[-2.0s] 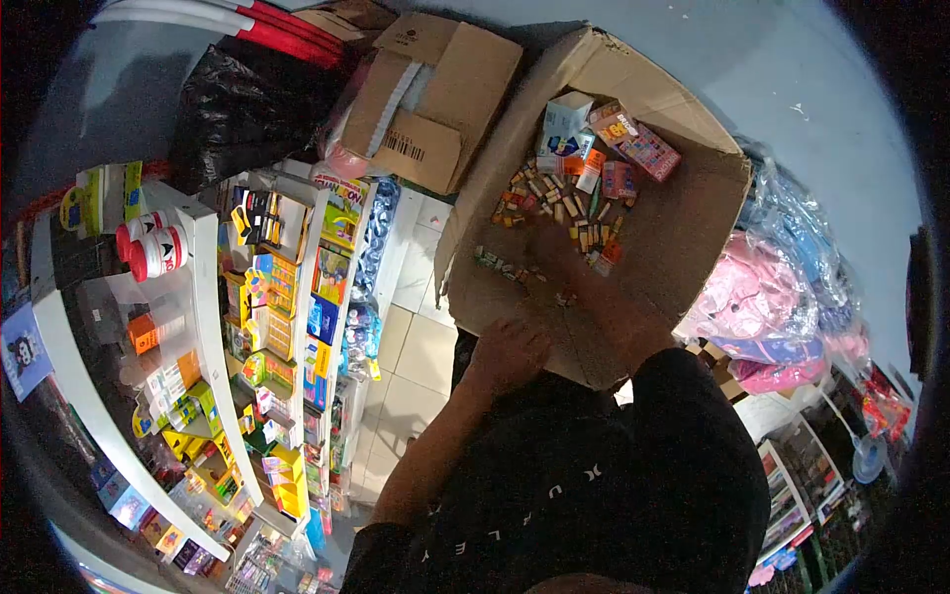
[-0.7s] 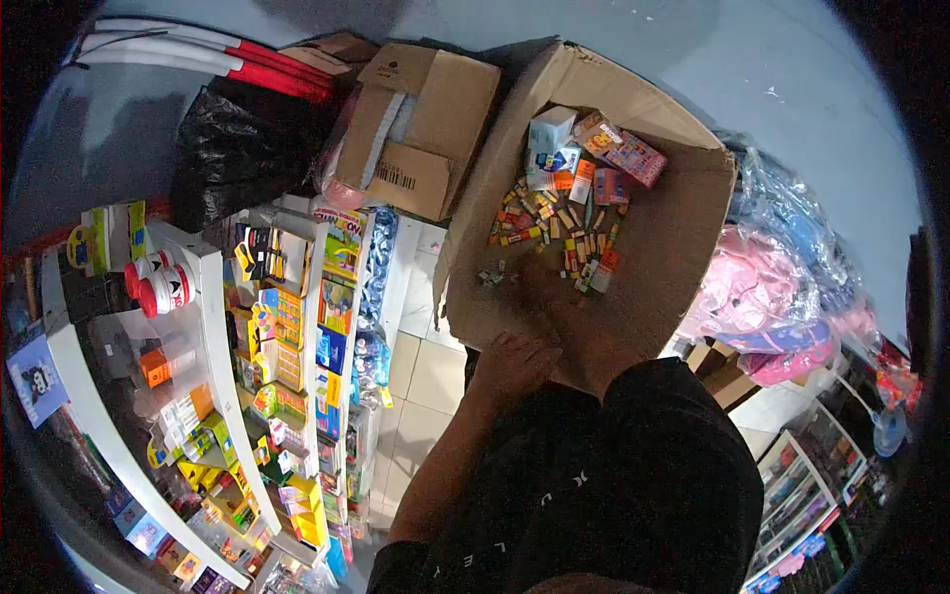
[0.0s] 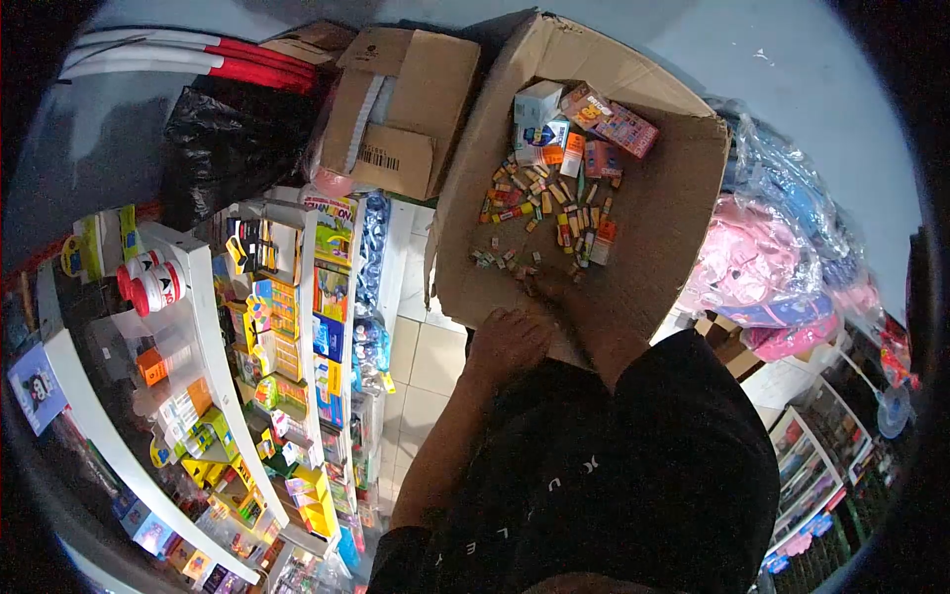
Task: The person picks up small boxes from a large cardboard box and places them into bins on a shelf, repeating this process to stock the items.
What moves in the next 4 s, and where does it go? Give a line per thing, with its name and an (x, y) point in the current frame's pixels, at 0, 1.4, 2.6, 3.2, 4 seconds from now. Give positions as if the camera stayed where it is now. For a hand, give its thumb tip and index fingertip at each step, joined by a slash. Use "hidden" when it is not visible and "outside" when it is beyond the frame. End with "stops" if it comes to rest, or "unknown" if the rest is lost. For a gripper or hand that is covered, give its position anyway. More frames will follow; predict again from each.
right hand: (531, 264)/(526, 272) (482, 244)/(478, 249) (497, 235)/(485, 215) (538, 213)/(534, 218) (546, 193)/(557, 172)

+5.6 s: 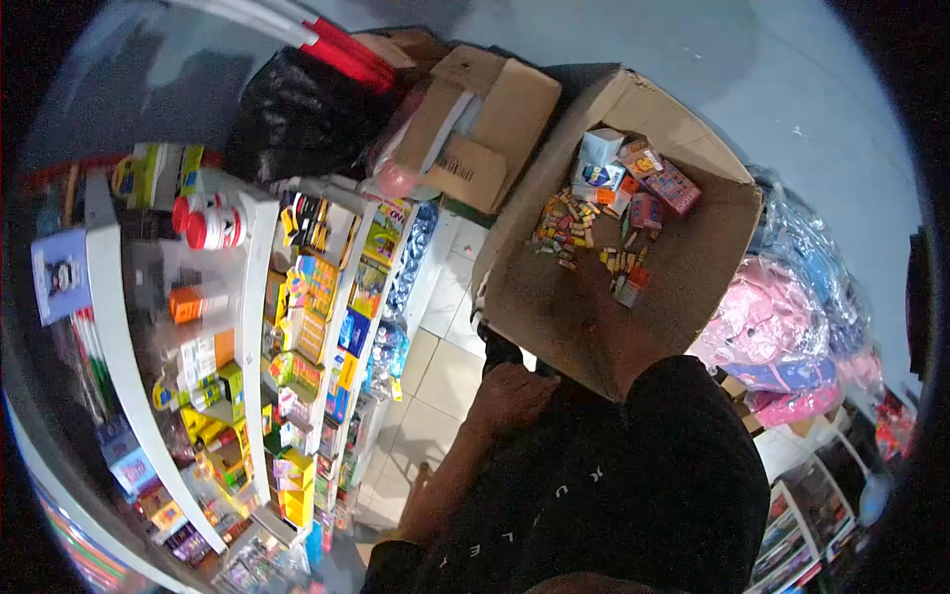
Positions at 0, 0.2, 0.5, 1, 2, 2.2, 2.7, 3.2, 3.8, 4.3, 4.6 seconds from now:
small yellow box: hidden hidden hidden (398, 402) (354, 467) (348, 467) (355, 451) (358, 421) (333, 390) (335, 390) (314, 395)
small yellow box: hidden hidden hidden hidden hidden hidden (364, 470) (357, 441) (348, 404) (339, 415) (323, 411)
left hand: (547, 389)/(550, 379) (525, 410)/(525, 402) (489, 416)/(487, 404) (364, 403)/(401, 377) (345, 471)/(348, 444) (367, 469)/(345, 444) (346, 461)/(353, 441) (343, 416)/(357, 399) (320, 389)/(332, 369) (326, 406)/(330, 382) (304, 403)/(314, 385)
right hand: (578, 260)/(577, 252) (564, 278)/(569, 271) (553, 285)/(563, 275) (382, 414)/(376, 392) (347, 479)/(348, 459) (344, 480)/(346, 461) (351, 467)/(350, 446) (351, 437)/(351, 415) (325, 407)/(328, 384) (330, 400)/(335, 385) (302, 386)/(305, 381)

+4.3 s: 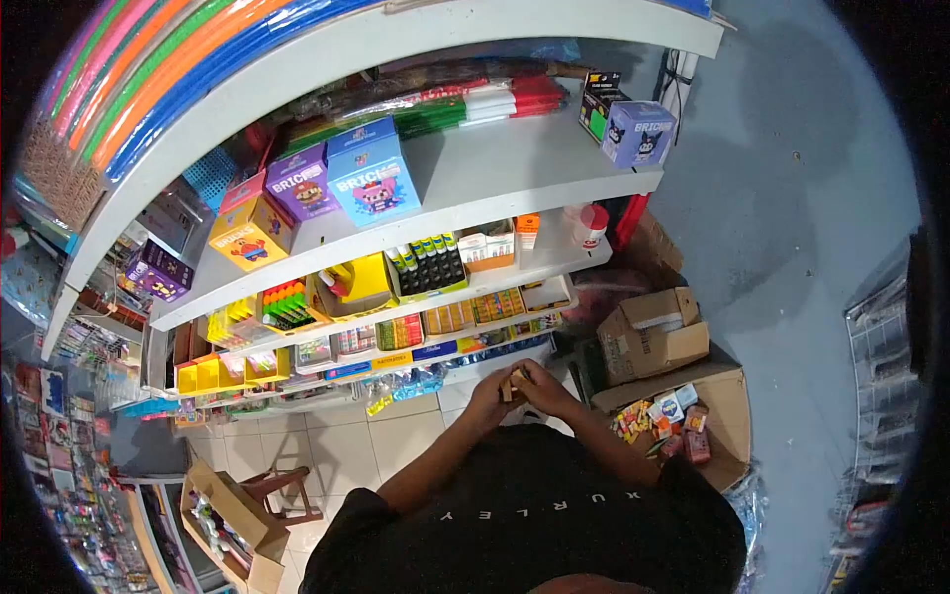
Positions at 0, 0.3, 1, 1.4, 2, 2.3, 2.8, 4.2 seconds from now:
small yellow box: (518, 376) (515, 365) (517, 355) (521, 352) hidden hidden hidden hidden
small yellow box: (506, 392) (494, 378) (480, 364) (473, 372) (450, 410) (440, 417) (446, 426) (532, 329)
left hand: (521, 379)/(521, 368) (495, 360)/(507, 358) (499, 361)/(492, 354) (491, 371)/(483, 366) (468, 406)/(459, 401) (462, 416)/(451, 409) (463, 420)/(455, 415) (502, 355)/(499, 351)
right hand: (514, 378)/(513, 372) (520, 352)/(517, 351) (523, 360)/(519, 346) (531, 350)/(533, 341) (558, 273)/(566, 268) (555, 277)/(562, 267) (552, 289)/(554, 278) (536, 328)/(538, 332)

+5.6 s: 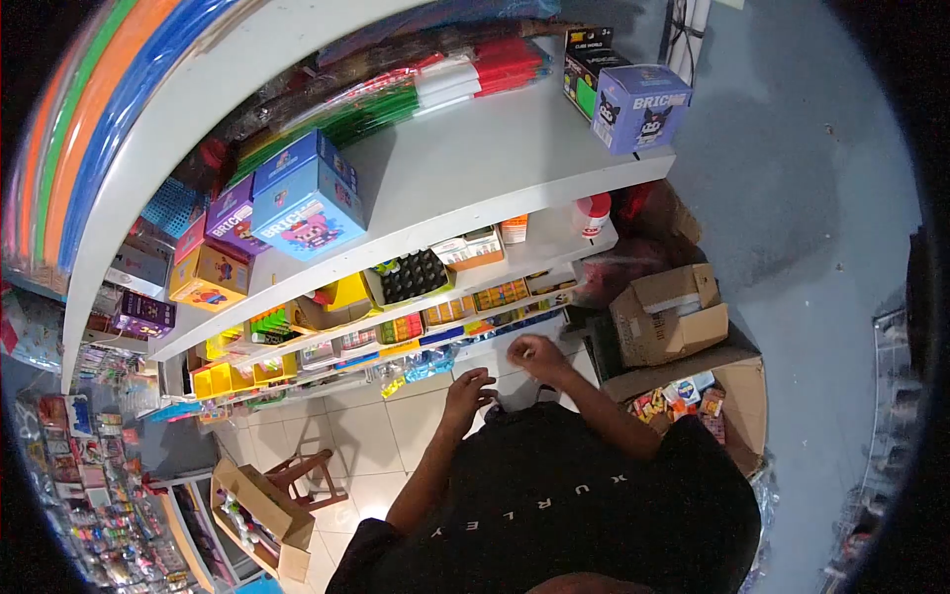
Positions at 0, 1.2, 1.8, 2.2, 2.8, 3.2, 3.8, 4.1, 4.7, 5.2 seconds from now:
small green and white eraser: hidden hidden (459, 401) (380, 413) (327, 428) (311, 410) (312, 415) (313, 417) hidden hidden
left hand: (484, 376)/(486, 372) (462, 390)/(457, 387) (445, 416)/(438, 413) (357, 430)/(357, 422) (308, 444)/(309, 436) (305, 432)/(300, 415) (311, 429)/(304, 413) (316, 427)/(311, 412) (327, 433)/(316, 410) (328, 452)/(315, 437)
right hand: (509, 356)/(512, 353) (466, 389)/(475, 382) (445, 413)/(450, 404) (374, 422)/(375, 415) (329, 434)/(322, 428) (309, 419)/(310, 404) (318, 419)/(318, 409) (317, 418)/(309, 411) (383, 406)/(384, 398) (359, 329)/(362, 322)

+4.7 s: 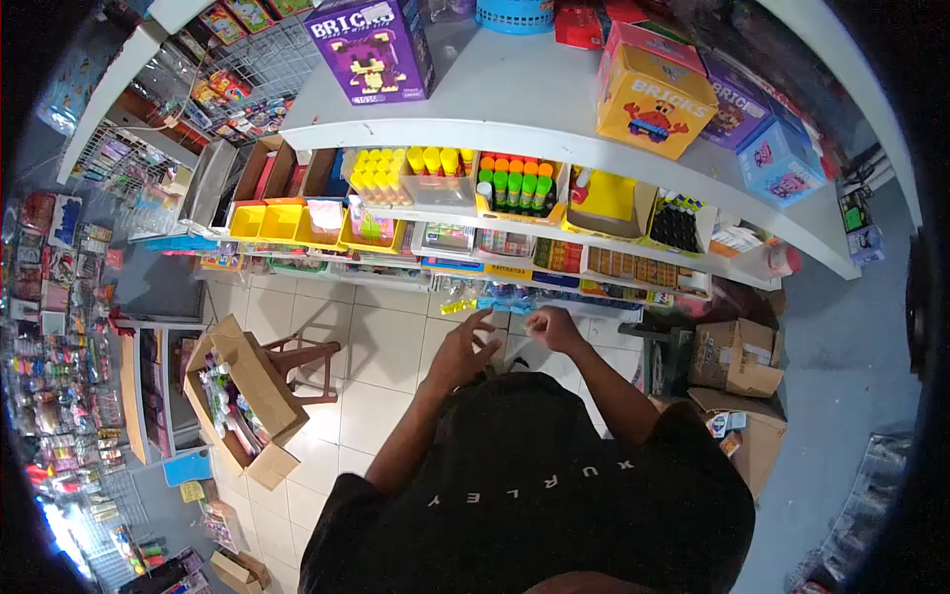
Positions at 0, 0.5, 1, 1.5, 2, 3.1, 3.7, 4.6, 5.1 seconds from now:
left hand: (498, 344)/(490, 312) (473, 368)/(459, 343) (463, 380)/(447, 361) (463, 380)/(449, 360) (490, 350)/(482, 326) (527, 357)/(531, 337) (556, 382)/(564, 364) (659, 465)/(662, 452) (679, 465)/(681, 456)
right hand: (528, 332)/(530, 322) (518, 237)/(521, 232) (516, 227)/(519, 222) (512, 243)/(514, 237) (525, 351)/(530, 346) (556, 370)/(561, 367) (572, 397)/(577, 395) (677, 468)/(675, 467) (711, 480)/(713, 479)

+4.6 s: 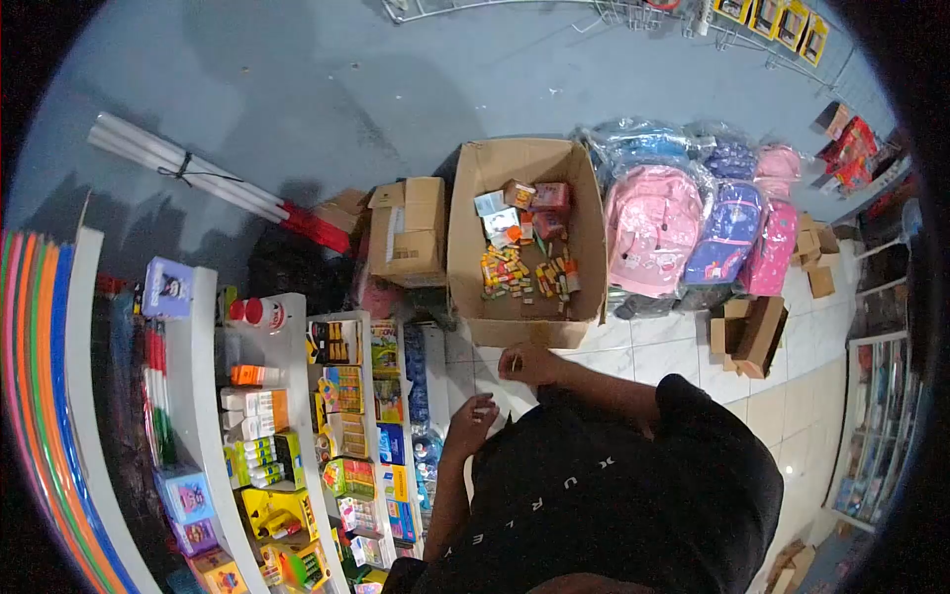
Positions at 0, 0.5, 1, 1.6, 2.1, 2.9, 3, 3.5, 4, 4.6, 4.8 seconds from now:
left hand: (497, 410)/(489, 397) (490, 391)/(488, 376) (453, 370)/(451, 356) (489, 339)/(482, 328) (494, 337)/(485, 333) (500, 358)/(491, 356) (499, 358)/(490, 356) (493, 358)/(484, 356) (490, 367)/(482, 367) stops
right hand: (503, 376)/(506, 371) (524, 297)/(521, 295) (462, 366)/(464, 360) (517, 308)/(520, 305) (537, 311)/(544, 312) (546, 271)/(547, 260) (545, 272)/(546, 261) (536, 268)/(541, 267) (516, 260)/(523, 255) (517, 265)/(523, 257) (515, 268)/(520, 260)

